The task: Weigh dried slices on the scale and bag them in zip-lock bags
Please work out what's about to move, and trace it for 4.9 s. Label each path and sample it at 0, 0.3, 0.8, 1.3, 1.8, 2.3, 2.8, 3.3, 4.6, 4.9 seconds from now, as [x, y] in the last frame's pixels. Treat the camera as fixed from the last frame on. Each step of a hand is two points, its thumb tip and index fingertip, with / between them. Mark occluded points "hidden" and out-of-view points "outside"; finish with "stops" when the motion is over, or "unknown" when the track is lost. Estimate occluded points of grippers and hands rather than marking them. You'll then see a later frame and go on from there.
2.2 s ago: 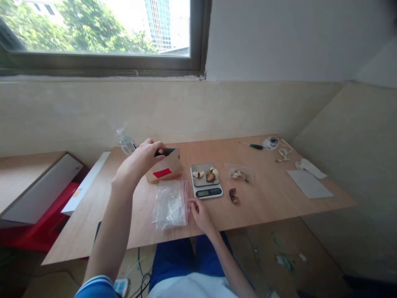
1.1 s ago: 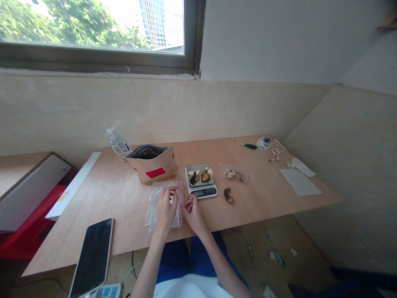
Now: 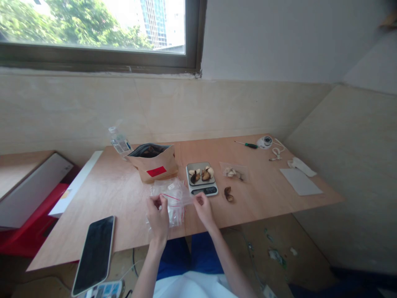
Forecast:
clear zip-lock bag: [176, 199] [175, 186] [178, 186] [182, 186] [183, 189] [182, 188] [182, 193] [183, 185] [190, 193] [192, 195]
handful of dried slices: [207, 174] [207, 174] [208, 175] [194, 175] [189, 189] [183, 183] [184, 183] [186, 184] [196, 196] [200, 197]
pale and dark dried slices: [193, 176] [193, 176] [193, 176] [193, 176] [193, 176] [197, 171] [182, 181] [179, 177] hidden hidden
left hand: [163, 197]/[162, 200] [170, 189]/[169, 193] [176, 183]/[174, 187] [182, 184]/[181, 188] [174, 182]/[173, 189] [176, 183]/[172, 187] [178, 182]/[175, 191] [171, 182]/[169, 192] [167, 183]/[171, 183] [170, 184]/[173, 184]
right hand: [193, 197]/[194, 201] [206, 182]/[208, 173] [208, 177]/[207, 170] [190, 178]/[189, 174] [196, 174]/[194, 165] [194, 174]/[196, 167] [179, 185]/[181, 186] [184, 197]/[192, 171] [214, 179]/[207, 180] [218, 180]/[213, 180]

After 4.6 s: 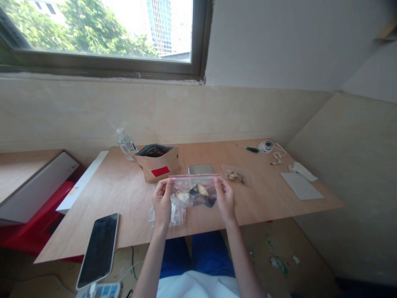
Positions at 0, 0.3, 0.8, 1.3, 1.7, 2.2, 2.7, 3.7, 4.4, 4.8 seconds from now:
left hand: [172, 181]/[175, 182] [174, 183]/[177, 183] [174, 183]/[176, 185] [180, 184]/[181, 186] [178, 183]/[178, 186] [183, 188]/[184, 189] [180, 188]/[180, 189] [186, 189]/[185, 189] [188, 192]/[188, 191] [192, 194]/[192, 194]
right hand: [216, 179]/[209, 180] [220, 180]/[215, 180] [219, 180]/[214, 182] [211, 182]/[208, 183] [213, 182]/[210, 184] [207, 183]/[205, 183] [211, 183]/[208, 184] [208, 188]/[207, 190] [203, 192]/[202, 194] [198, 193]/[197, 192]

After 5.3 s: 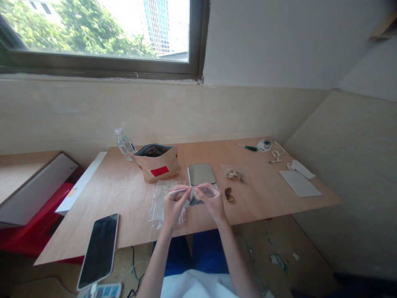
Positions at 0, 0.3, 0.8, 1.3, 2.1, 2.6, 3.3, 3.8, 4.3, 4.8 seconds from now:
kraft paper pouch with red label: [157, 163] [157, 163] [157, 163] [157, 163] [157, 163] [157, 163] [167, 173] [163, 173] [166, 173] [168, 176]
clear zip-lock bag: [194, 195] [194, 195] [194, 197] [224, 182] [234, 172] stops
curled brown dried slice: [229, 195] [229, 195] [229, 195] [229, 195] [229, 195] [227, 187] [201, 172] stops
handful of dried slices: hidden hidden [198, 202] [227, 188] [233, 181] [237, 176] stops
left hand: [191, 191]/[191, 191] [193, 190]/[194, 188] [182, 183]/[189, 191] [176, 183]/[190, 188] [176, 187]/[186, 192] [138, 145]/[134, 139] [156, 174]/[157, 171] [162, 176]/[163, 172] [160, 177]/[160, 173] [158, 176]/[158, 173]
right hand: [196, 189]/[196, 190] [196, 188]/[197, 189] [204, 184]/[198, 190] [246, 166]/[233, 176] [233, 172]/[240, 168] [223, 186]/[222, 180] [168, 183]/[161, 180] unknown

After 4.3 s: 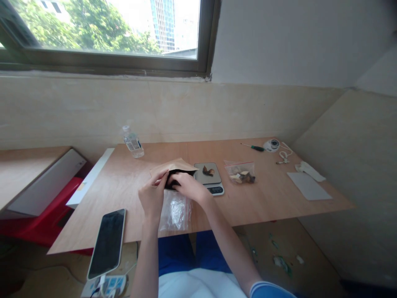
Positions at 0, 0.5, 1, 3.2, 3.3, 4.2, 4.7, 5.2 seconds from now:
dark dried slices: hidden hidden hidden hidden hidden [214, 176] [212, 160] [208, 168]

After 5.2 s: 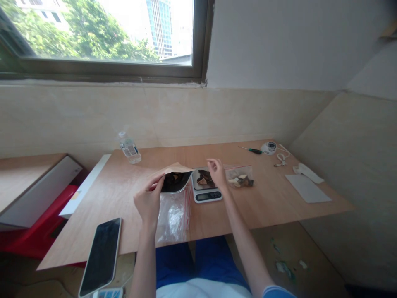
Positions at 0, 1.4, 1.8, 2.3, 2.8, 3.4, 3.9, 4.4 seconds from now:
small dark dried slice: hidden hidden hidden [172, 185] [200, 171] [197, 174] stops
right hand: [209, 164]/[207, 161] [170, 183]/[165, 178] [172, 183]/[168, 179] [176, 186]/[170, 185] [202, 171]/[201, 169] [200, 180]/[193, 175] [168, 195]/[160, 200] [169, 185]/[164, 183]

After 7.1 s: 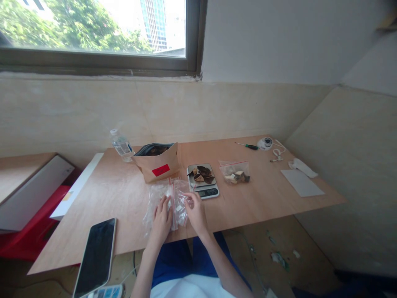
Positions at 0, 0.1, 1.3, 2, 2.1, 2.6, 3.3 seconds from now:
clear zip-lock bag: [176, 204] [179, 205] [188, 197] [182, 196] [179, 201] [177, 200] [183, 200]
dark dried slices: [202, 171] [202, 171] [202, 171] [202, 171] [202, 171] [207, 174] [210, 166]
left hand: [170, 208]/[171, 197] [171, 208]/[172, 197] [178, 210]/[177, 195] [170, 201]/[169, 201] [168, 198]/[168, 198] [164, 198]/[164, 198] [173, 198]/[172, 198]
right hand: [188, 201]/[183, 196] [190, 201]/[186, 198] [192, 197]/[193, 190] [204, 188]/[202, 187] [207, 185]/[203, 179] [207, 178]/[204, 170] [211, 169]/[209, 164]

